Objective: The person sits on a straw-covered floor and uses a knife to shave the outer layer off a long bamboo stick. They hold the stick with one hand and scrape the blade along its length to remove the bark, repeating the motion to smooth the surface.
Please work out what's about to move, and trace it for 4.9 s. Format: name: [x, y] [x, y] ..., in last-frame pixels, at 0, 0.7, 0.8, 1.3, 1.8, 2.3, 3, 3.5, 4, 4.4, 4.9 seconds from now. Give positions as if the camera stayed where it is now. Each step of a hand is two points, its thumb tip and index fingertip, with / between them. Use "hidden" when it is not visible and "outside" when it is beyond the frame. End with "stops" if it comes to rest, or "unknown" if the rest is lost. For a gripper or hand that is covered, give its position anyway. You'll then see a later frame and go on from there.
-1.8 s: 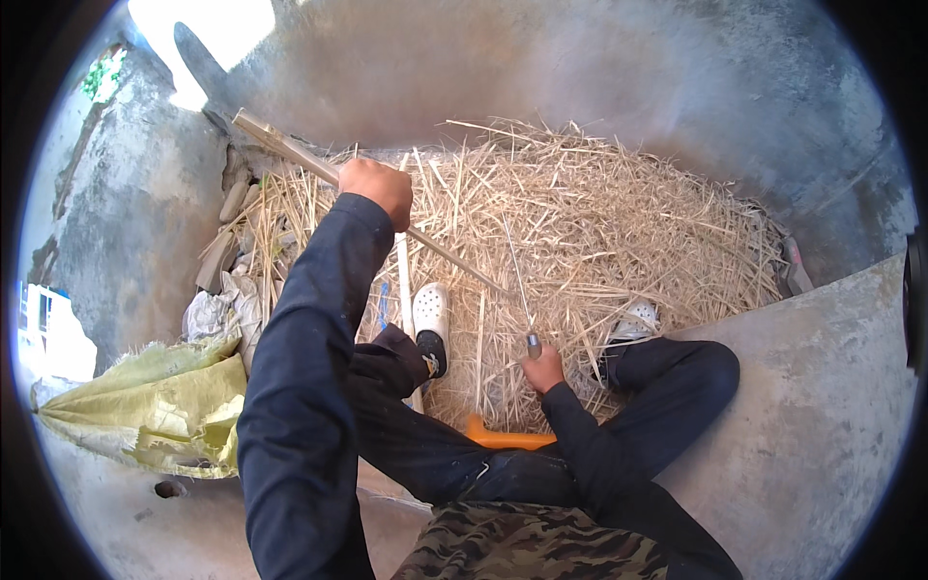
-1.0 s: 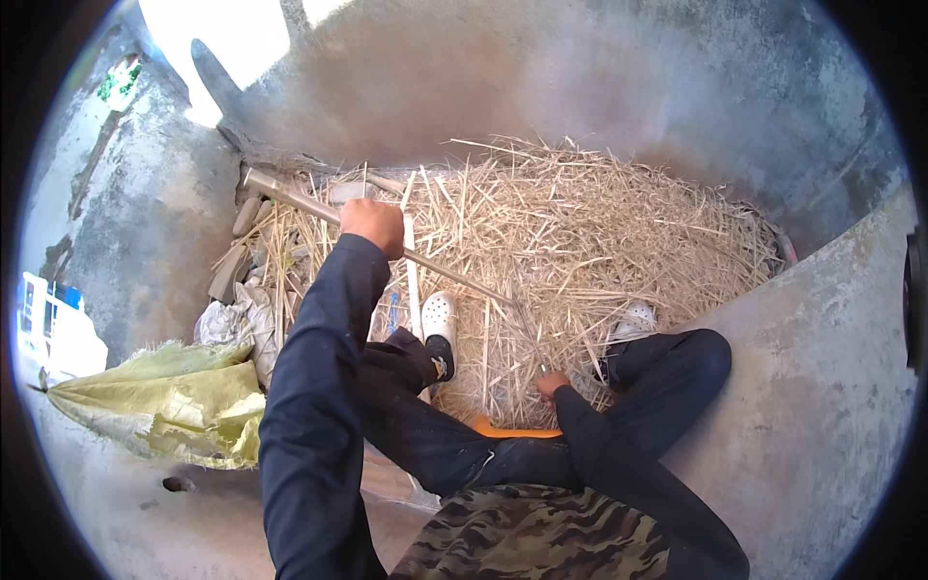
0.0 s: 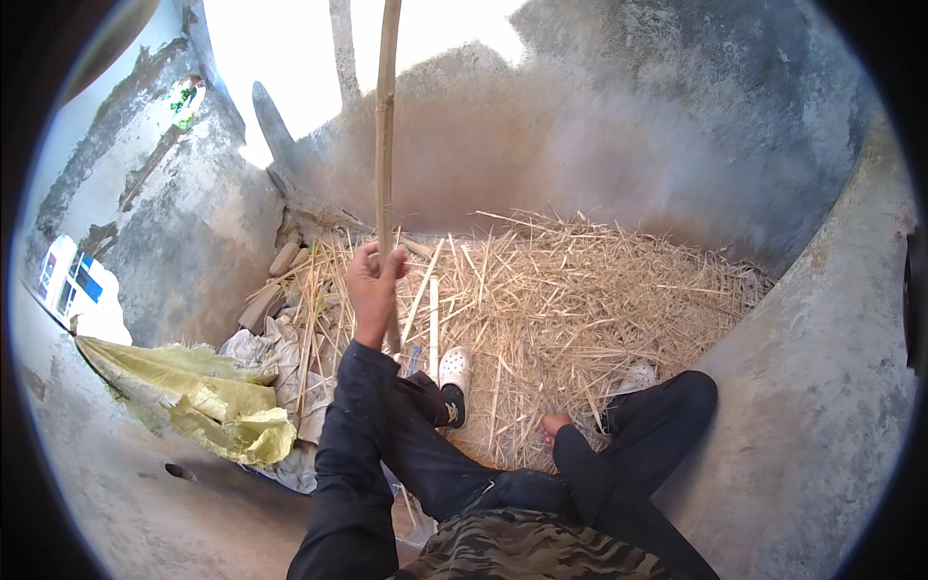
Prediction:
long bamboo stick: [384, 181] [516, 214] [522, 216] [504, 254] [508, 255] [497, 250] [506, 246] [495, 249] [500, 254] [496, 252] [493, 251]
long-bladed knife: [541, 389] [545, 387] [546, 389] [543, 376] [484, 301] [506, 356] [504, 291] [483, 297] [487, 298] [482, 295] [456, 279]
left hand: [397, 250]/[389, 244] [541, 195]/[527, 186] [542, 194]/[533, 189] [475, 119]/[474, 165] [449, 142]/[457, 195] [438, 138]/[455, 178] [425, 143]/[452, 193] [416, 146]/[435, 192] [432, 158]/[440, 193] [427, 156]/[432, 189] [420, 161]/[429, 194]
right hand: [543, 419]/[543, 425] [542, 418]/[544, 427] [542, 418]/[544, 427] [529, 424]/[533, 428] [492, 398]/[495, 391] [514, 437]/[516, 432] [497, 383]/[503, 368] [489, 394]/[490, 377] [489, 390]/[490, 376] [485, 385]/[487, 373] [482, 382]/[484, 369]

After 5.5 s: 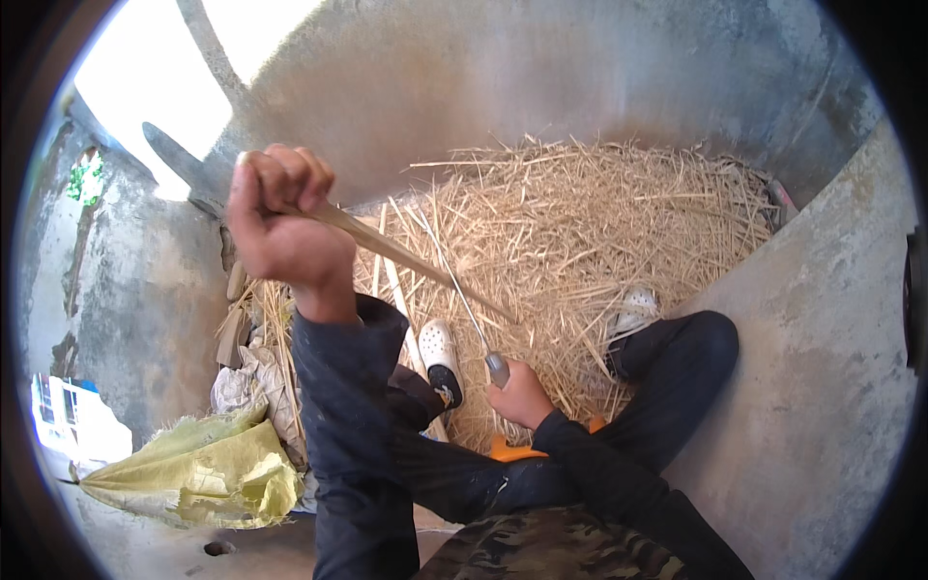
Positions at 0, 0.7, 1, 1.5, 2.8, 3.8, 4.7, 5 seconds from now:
long bamboo stick: [386, 246] [411, 242] [404, 232] [406, 236] [375, 266] [415, 244] [400, 239] [392, 228]
long-bladed knife: [465, 304] [485, 309] [524, 355] [412, 272] [387, 283] [474, 289] [467, 294] [420, 274]
left hand: [241, 176]/[272, 213] [276, 141]/[305, 179] [267, 148]/[300, 184] [245, 180]/[272, 220] [244, 211]/[260, 246] [265, 192]/[279, 213] [253, 169]/[269, 189] [255, 155]/[276, 183]
right hand: [487, 386]/[487, 374] [498, 376]/[497, 360] [535, 411]/[538, 407] [453, 389]/[457, 364] [461, 392]/[460, 377] [483, 374]/[483, 362] [485, 380]/[489, 372] [463, 380]/[467, 371]

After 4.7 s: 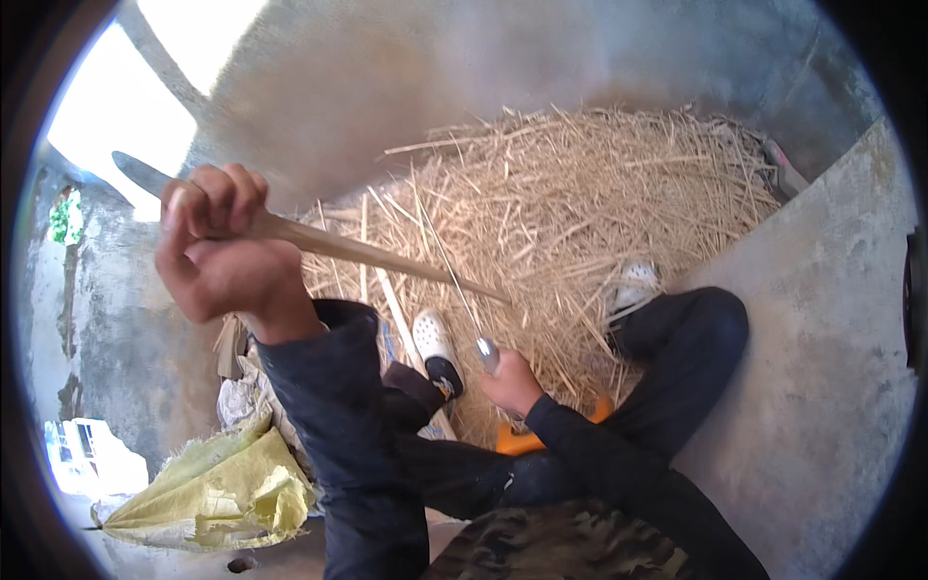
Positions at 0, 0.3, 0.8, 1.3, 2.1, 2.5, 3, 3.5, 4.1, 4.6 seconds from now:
long bamboo stick: [351, 251] [342, 237] [338, 248] [344, 267] [359, 273] [352, 263] [362, 253] [351, 252] [330, 267] [340, 268]
long-bladed knife: [454, 281] [400, 268] [458, 285] [456, 289] [345, 283] [459, 289] [487, 302] [499, 308] [495, 305] [470, 311]
left hand: [172, 207]/[197, 222] [175, 187]/[204, 212] [164, 224]/[193, 234] [165, 253]/[189, 266] [164, 268]/[188, 275] [170, 238]/[192, 244] [164, 238]/[184, 249] [167, 235]/[185, 238] [154, 263]/[172, 265] [151, 273]/[171, 273]
right hand: [482, 372]/[485, 362] [457, 377]/[460, 366] [474, 364]/[475, 353] [490, 359]/[492, 351] [438, 367]/[434, 348] [481, 360]/[484, 353] [510, 359]/[514, 355] [521, 358]/[526, 354] [521, 356]/[524, 352] [502, 357]/[502, 349]

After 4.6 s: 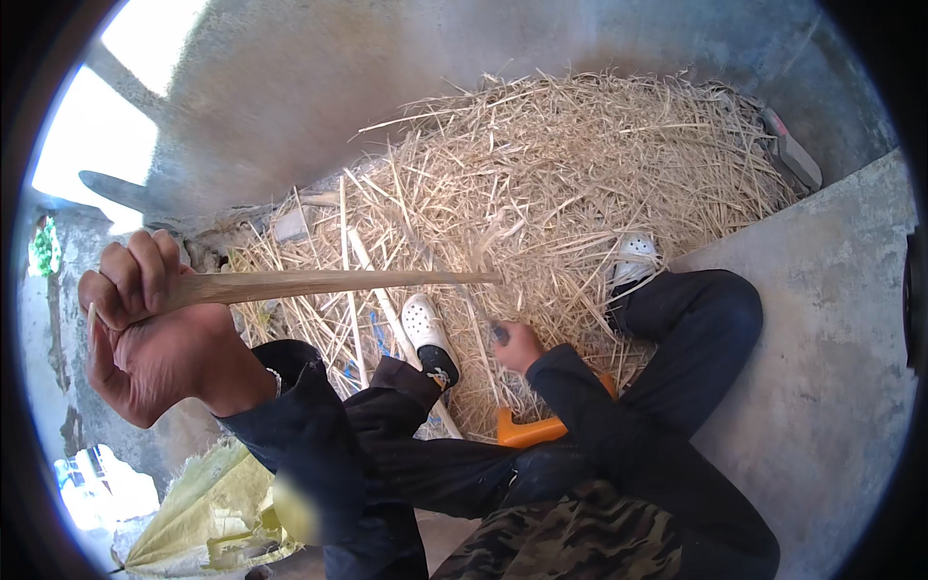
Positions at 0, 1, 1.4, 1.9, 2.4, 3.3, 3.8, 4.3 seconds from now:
long bamboo stick: [310, 281] [310, 250] [299, 236] [299, 239] [314, 248] [314, 296] [312, 289] [312, 283]
long-bladed knife: [467, 296] [410, 270] [514, 294] [436, 272] [496, 279] [463, 292] [476, 297] [489, 301]
left hand: [98, 327]/[120, 317] [103, 286]/[117, 270] [104, 241]/[126, 235] [110, 214]/[130, 219] [114, 225]/[132, 240] [154, 314]/[195, 294] [159, 338]/[207, 293] [156, 324]/[208, 278]
right hand: [503, 345]/[503, 334] [473, 345]/[476, 335] [530, 349]/[532, 356] [495, 342]/[499, 334] [521, 333]/[520, 333] [504, 358]/[507, 351] [491, 360]/[493, 353] [508, 353]/[512, 351]

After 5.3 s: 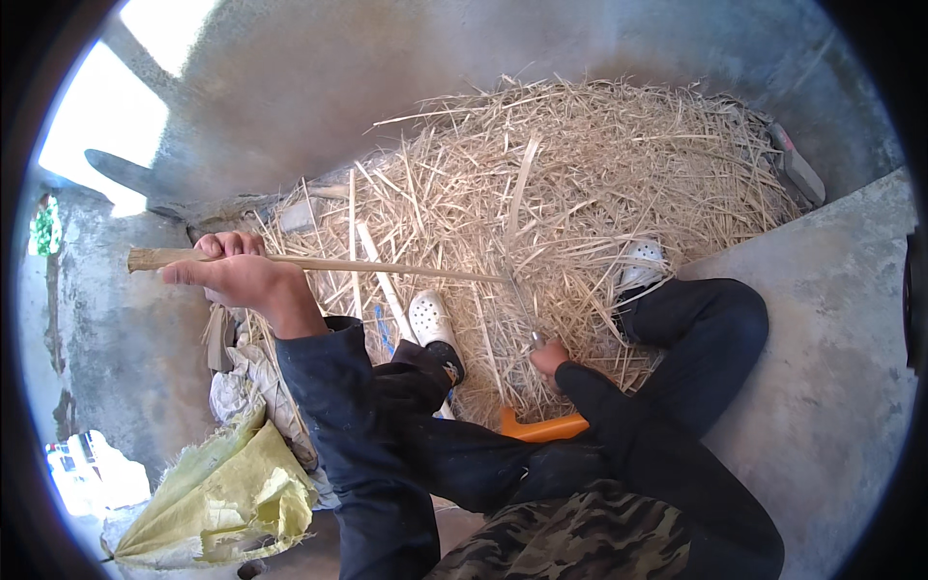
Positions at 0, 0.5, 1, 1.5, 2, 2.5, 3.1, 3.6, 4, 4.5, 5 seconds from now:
long bamboo stick: [322, 264] [320, 272] [319, 272] [296, 279] [307, 273] [307, 279] [302, 288] [304, 278] [305, 273] stops
long-bladed knife: [522, 304] [529, 312] [536, 314] [517, 294] [520, 300] [482, 273] [471, 266] [492, 288] [508, 292] [464, 290] [448, 291]
left hand: [162, 284]/[217, 253] [161, 290]/[213, 258] [148, 302]/[206, 265] [125, 338]/[190, 279] [149, 318]/[212, 265] [154, 321]/[210, 277] [157, 321]/[207, 282] [159, 309]/[212, 272] [157, 308]/[211, 266] [154, 312]/[200, 276] [155, 305]/[211, 272]
right hand: [534, 354]/[537, 356] [547, 359]/[551, 365] [545, 360]/[551, 359] [535, 345]/[541, 347] [536, 347]/[541, 346] [514, 339]/[519, 339] [514, 336]/[518, 332] [521, 345]/[526, 343] [526, 345]/[530, 344] [490, 348]/[494, 346] [485, 350]/[488, 346]

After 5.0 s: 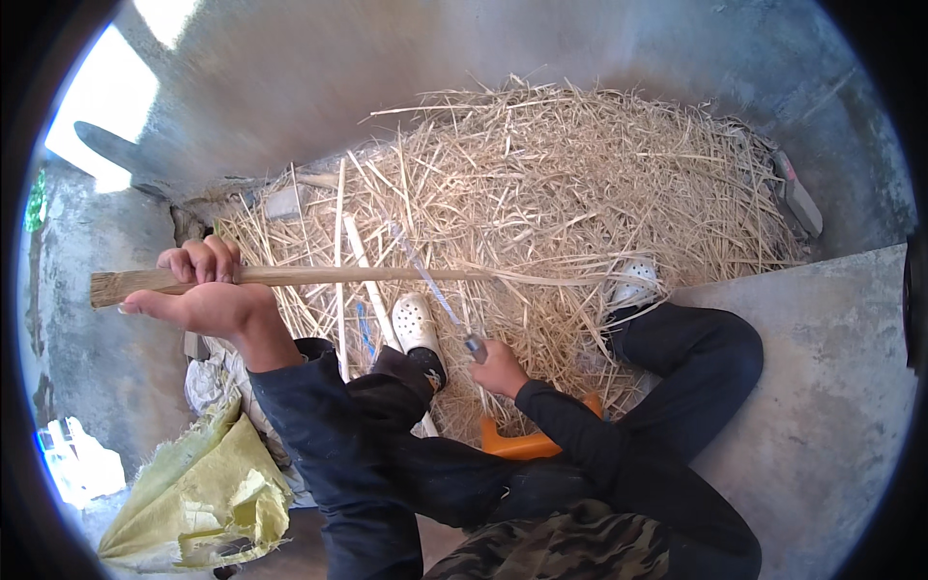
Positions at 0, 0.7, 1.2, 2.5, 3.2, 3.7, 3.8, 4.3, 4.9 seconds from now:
long-bladed knife: [439, 294] [512, 308] [513, 305] [502, 305] [447, 307] [500, 315] [523, 308] [495, 318] [497, 319]
left hand: [122, 309]/[184, 271] [125, 296]/[194, 253] [131, 297]/[193, 251] [130, 318]/[181, 284] [127, 320]/[181, 281] [131, 328]/[175, 293] [137, 297]/[184, 263] [135, 312]/[181, 279] [131, 314]/[180, 280]
right hand: [474, 359]/[476, 355] [519, 352]/[524, 346] [521, 354]/[524, 350] [513, 363]/[518, 360] [490, 367]/[499, 365] [514, 364]/[517, 359] [530, 355]/[532, 352] [510, 366]/[512, 359] [516, 367]/[519, 359]

